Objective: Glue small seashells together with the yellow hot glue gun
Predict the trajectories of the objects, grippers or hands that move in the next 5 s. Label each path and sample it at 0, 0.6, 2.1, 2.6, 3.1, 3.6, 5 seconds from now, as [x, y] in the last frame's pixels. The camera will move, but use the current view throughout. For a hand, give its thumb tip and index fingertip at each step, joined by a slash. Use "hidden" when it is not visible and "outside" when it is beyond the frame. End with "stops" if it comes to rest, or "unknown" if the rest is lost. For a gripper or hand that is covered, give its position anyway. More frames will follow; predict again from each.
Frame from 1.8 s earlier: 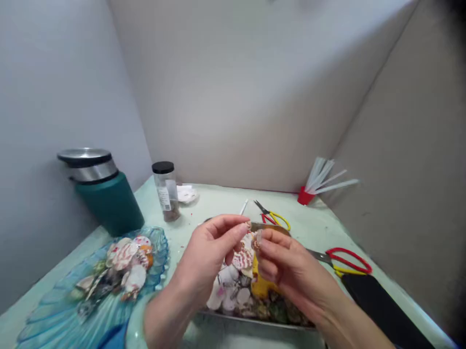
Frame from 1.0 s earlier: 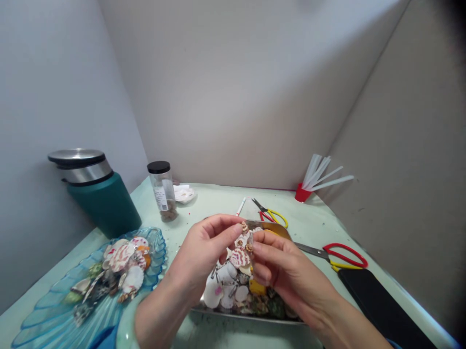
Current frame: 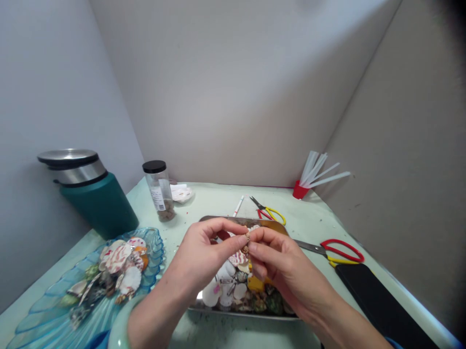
yellow hot glue gun: [256, 283] [256, 283] [256, 283] [256, 283] [256, 283] [256, 283] [258, 266]
tiny white seashell: hidden hidden hidden [246, 235] [244, 235] [248, 237] [198, 256]
small brown speckled seashell: [247, 235] [247, 236] [251, 224] [252, 230] [249, 229] [248, 230] hidden
left hand: [250, 235]/[248, 235] [251, 235]/[249, 233] [253, 237]/[248, 230] [248, 238]/[243, 240] [245, 236]/[243, 240] [245, 239]/[247, 242] [200, 255]/[197, 259]
right hand: [248, 242]/[249, 247] [247, 241]/[249, 245] [253, 231]/[255, 237] [248, 236]/[250, 236] [252, 229]/[253, 228] [252, 232]/[249, 231] [277, 280]/[264, 258]

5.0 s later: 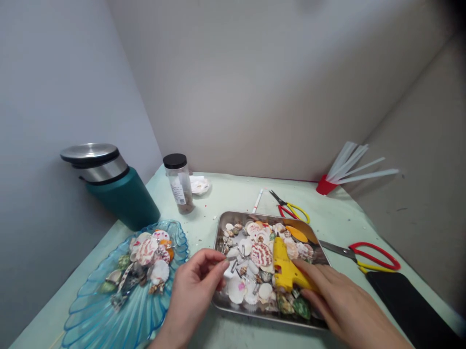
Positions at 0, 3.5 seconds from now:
yellow hot glue gun: [288, 271] [268, 307]
right hand: [309, 286]/[293, 262] [270, 332]/[260, 293]

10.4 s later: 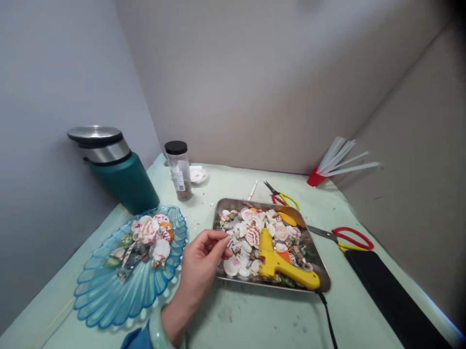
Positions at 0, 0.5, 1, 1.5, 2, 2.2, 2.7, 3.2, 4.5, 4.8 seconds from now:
small brown speckled seashell: hidden hidden hidden [253, 231] [247, 236] [245, 240] [244, 236] [241, 236] stops
left hand: [230, 238]/[228, 237] [224, 233]/[221, 235] [221, 231]/[218, 233] [225, 232]/[221, 234] [228, 236]/[224, 237] [229, 238]/[226, 241] [230, 238]/[227, 241] [231, 240]/[229, 243] stops

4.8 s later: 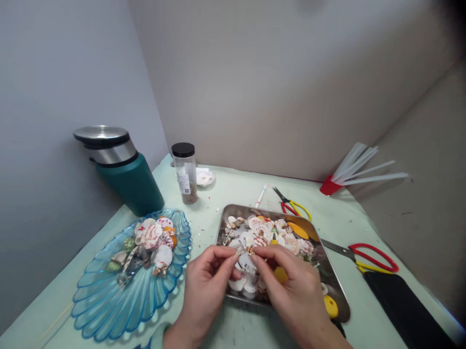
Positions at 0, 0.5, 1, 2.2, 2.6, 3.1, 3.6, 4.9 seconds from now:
small brown speckled seashell: [249, 250] [257, 246] [249, 247] [241, 244] [240, 244] [246, 248] [244, 248] [242, 248]
small brown speckled seashell: hidden hidden hidden hidden [271, 242] [265, 254] [260, 245] [266, 248]
left hand: [238, 256]/[237, 258] [240, 255]/[237, 258] [240, 258]/[238, 261] [233, 249]/[229, 251] [232, 250]/[229, 251] [237, 254]/[235, 255] stops
right hand: [257, 257]/[253, 259] [261, 242]/[258, 255] [255, 252]/[253, 253] [258, 263]/[252, 271] [275, 244]/[273, 247] [268, 254]/[261, 251] [264, 253]/[258, 253] [269, 245]/[266, 249]

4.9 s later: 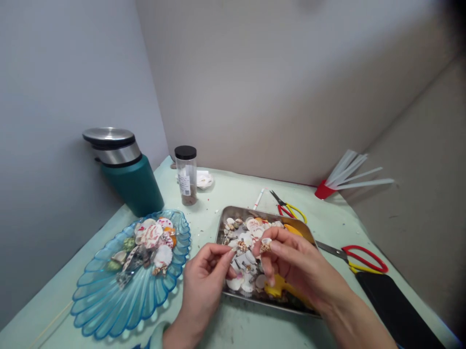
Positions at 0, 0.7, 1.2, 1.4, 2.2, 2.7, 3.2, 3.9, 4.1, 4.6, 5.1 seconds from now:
small brown speckled seashell: [265, 245] [245, 252] [244, 246] [242, 249] [243, 254] [245, 246] [252, 246] [247, 250] [247, 250] stops
left hand: [236, 251]/[233, 253] [238, 259]/[237, 260] [236, 256]/[237, 255] [236, 256]/[236, 257] [236, 261]/[240, 261] [235, 251]/[232, 253] [243, 263]/[237, 247] [235, 254]/[240, 245] [236, 254]/[240, 246] [236, 251]/[236, 245] [241, 256]/[240, 249]
right hand: [268, 242]/[265, 246] [249, 260]/[244, 261] [249, 260]/[241, 255] [248, 260]/[241, 254] [251, 262]/[243, 259] [249, 256]/[248, 262] [247, 252]/[253, 266] [244, 256]/[245, 268] [247, 257]/[246, 268] [247, 259]/[245, 270] [250, 260]/[250, 273]

